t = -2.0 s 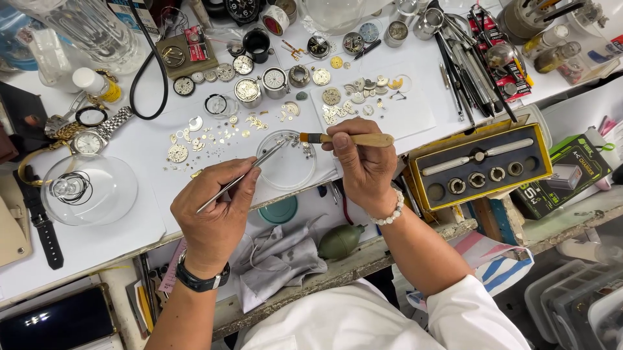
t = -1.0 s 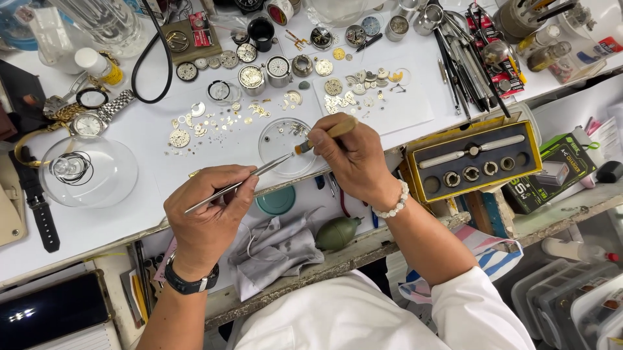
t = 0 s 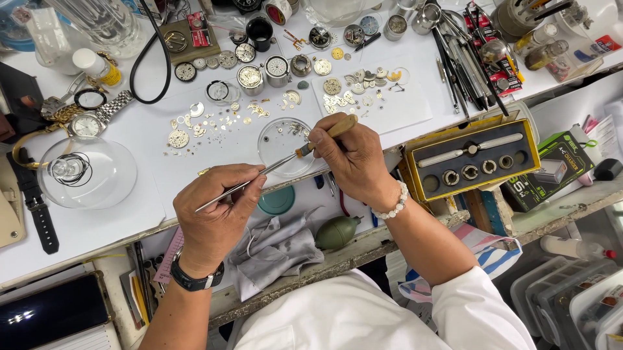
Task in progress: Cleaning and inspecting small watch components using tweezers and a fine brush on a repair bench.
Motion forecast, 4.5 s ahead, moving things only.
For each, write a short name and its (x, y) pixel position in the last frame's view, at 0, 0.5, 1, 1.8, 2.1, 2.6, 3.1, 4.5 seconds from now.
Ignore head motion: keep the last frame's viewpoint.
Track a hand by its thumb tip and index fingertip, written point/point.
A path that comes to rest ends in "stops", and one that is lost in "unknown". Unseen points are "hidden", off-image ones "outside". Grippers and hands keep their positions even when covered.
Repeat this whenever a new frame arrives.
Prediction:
metal tweezers: (245, 183) (245, 180) (235, 177) (237, 175) (236, 174) (231, 183) (236, 183) (238, 182)
small wooden-handled brush: (326, 136) (324, 128) (326, 126) (330, 127) (320, 131) (318, 133) (310, 118) (311, 130)
left hand: (262, 175)/(255, 172) (260, 173)/(253, 171) (246, 169)/(240, 168) (252, 167)/(243, 166) (250, 164)/(241, 165) (247, 174)/(237, 174) (252, 174)/(243, 173) (253, 172)/(245, 173)
right hand: (320, 130)/(311, 138) (316, 122)/(310, 137) (320, 119)/(319, 138) (321, 120)/(315, 131) (312, 123)/(309, 137) (307, 128)/(311, 143) (298, 118)/(304, 129) (299, 125)/(303, 143)

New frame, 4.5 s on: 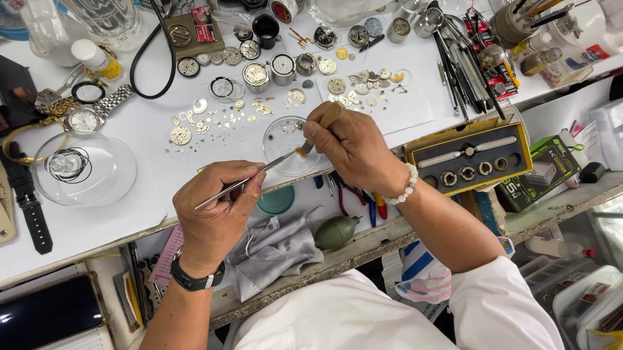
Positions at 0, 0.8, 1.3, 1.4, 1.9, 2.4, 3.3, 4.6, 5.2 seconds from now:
metal tweezers: (245, 180) (245, 181) (248, 178) (248, 179) (251, 191) (270, 198) (275, 199) (245, 119) (246, 85)
small wooden-handled brush: (320, 128) (317, 129) (320, 127) (323, 125) (354, 114) (352, 119) (333, 120) (331, 138) (349, 160)
left hand: (260, 170)/(252, 171) (262, 170)/(254, 168) (263, 169)/(255, 167) (262, 170)/(255, 168) (264, 187)/(257, 183) (278, 192)/(281, 188) (281, 191)/(282, 192) (266, 127)/(249, 119) (276, 91)/(261, 85)
right hand: (309, 123)/(311, 141) (308, 124)/(312, 146) (312, 122)/(317, 143) (316, 121)/(319, 143) (350, 106)/(337, 116) (348, 117)/(336, 124) (325, 116)/(319, 124) (315, 136)/(318, 144) (341, 161)/(334, 155)

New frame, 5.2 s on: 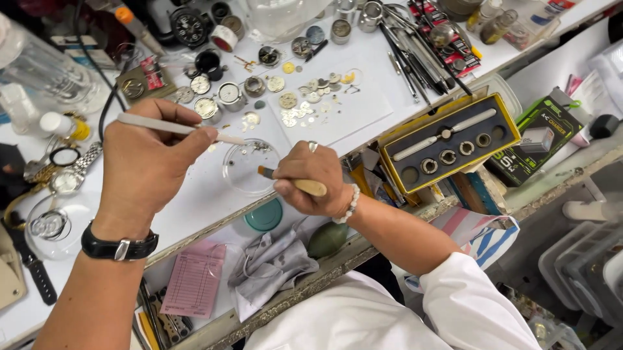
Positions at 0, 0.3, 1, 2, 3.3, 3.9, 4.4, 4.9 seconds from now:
metal tweezers: (182, 129) (278, 82) (307, 60) hidden (200, 195) (208, 208) stops
small wooden-handled brush: (291, 180) (297, 179) (299, 178) (302, 168) (302, 135) (264, 154) (262, 151) (273, 146)
left hand: (213, 127)/(198, 126) (299, 87)/(290, 79) (325, 69)/(317, 61) outside (212, 189)/(203, 186) (219, 199)/(211, 199) stops
right hand: (279, 183)/(278, 177) (286, 181)/(283, 174) (286, 180)/(285, 173) (300, 167)/(286, 166) (298, 132)/(288, 134) (249, 155)/(261, 158) (245, 154)/(251, 156) (257, 145)/(260, 151)

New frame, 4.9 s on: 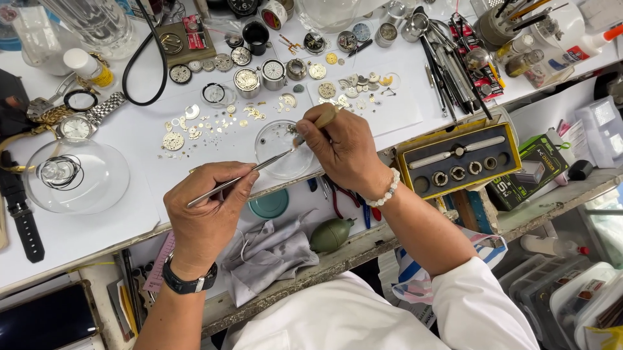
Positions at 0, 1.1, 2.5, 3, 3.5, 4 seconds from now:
metal tweezers: (240, 178) (369, 81) (229, 166) (233, 165) stops
small wooden-handled brush: (316, 126) (339, 167) (366, 131) stops
left hand: (253, 171)/(245, 169) (386, 84)/(383, 80) (244, 161)/(233, 159) (245, 158)/(236, 157) (248, 155)/(240, 155) (249, 152)/(242, 153)
right hand: (302, 122)/(300, 129) (330, 169)/(324, 163) (377, 125)/(351, 130) stops

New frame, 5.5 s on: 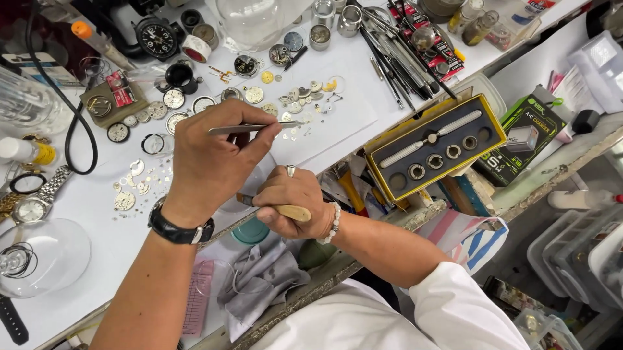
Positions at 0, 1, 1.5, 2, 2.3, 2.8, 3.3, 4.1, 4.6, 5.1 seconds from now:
metal tweezers: (255, 127) (233, 139) (179, 176) (159, 231) (162, 229) (171, 232) (222, 170) (159, 222) (161, 223) (156, 229)
small wooden-handled brush: (274, 206) (275, 205) (279, 200) (269, 150) (272, 151) (236, 170) (296, 235) (246, 167) (260, 174) (261, 171)
left hand: (278, 124)/(271, 127) (257, 136)/(248, 138) (203, 165)/(195, 161) (174, 216)/(163, 220) (175, 214)/(167, 216) (187, 217)/(178, 219) (238, 156)/(238, 162) (173, 208)/(162, 210) (175, 211)/(163, 212) (173, 215)/(161, 217)
right hand: (263, 211)/(257, 203) (266, 210)/(259, 200) (272, 203)/(262, 199) (265, 145)/(253, 147) (269, 145)/(255, 149) (218, 174)/(226, 173) (285, 244)/(275, 232) (235, 165)/(227, 164) (253, 173)/(240, 170) (252, 169)/(243, 168)

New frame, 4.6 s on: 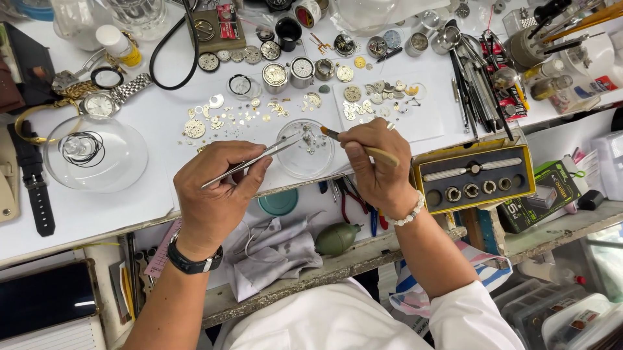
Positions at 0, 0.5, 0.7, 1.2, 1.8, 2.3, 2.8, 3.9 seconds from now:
metal tweezers: (251, 161) (247, 164) (252, 167) (262, 174) (231, 168) (262, 153) (259, 138) hidden
small wooden-handled brush: (359, 146) (361, 143) (360, 143) (361, 142) (352, 136) (354, 134) (340, 145) (346, 144)
left hand: (267, 154)/(258, 151) (265, 157)/(256, 155) (270, 161)/(262, 158) (275, 170)/(278, 170) (254, 160)/(245, 159) (281, 153)/(274, 154) (281, 141)/(272, 144) (295, 146)/(290, 178)
right hand: (355, 142)/(339, 136) (355, 139)/(341, 136) (356, 136)/(343, 137) (355, 135)/(342, 136) (343, 130)/(335, 139) (340, 132)/(341, 136) (327, 144)/(335, 146) (336, 142)/(347, 153)

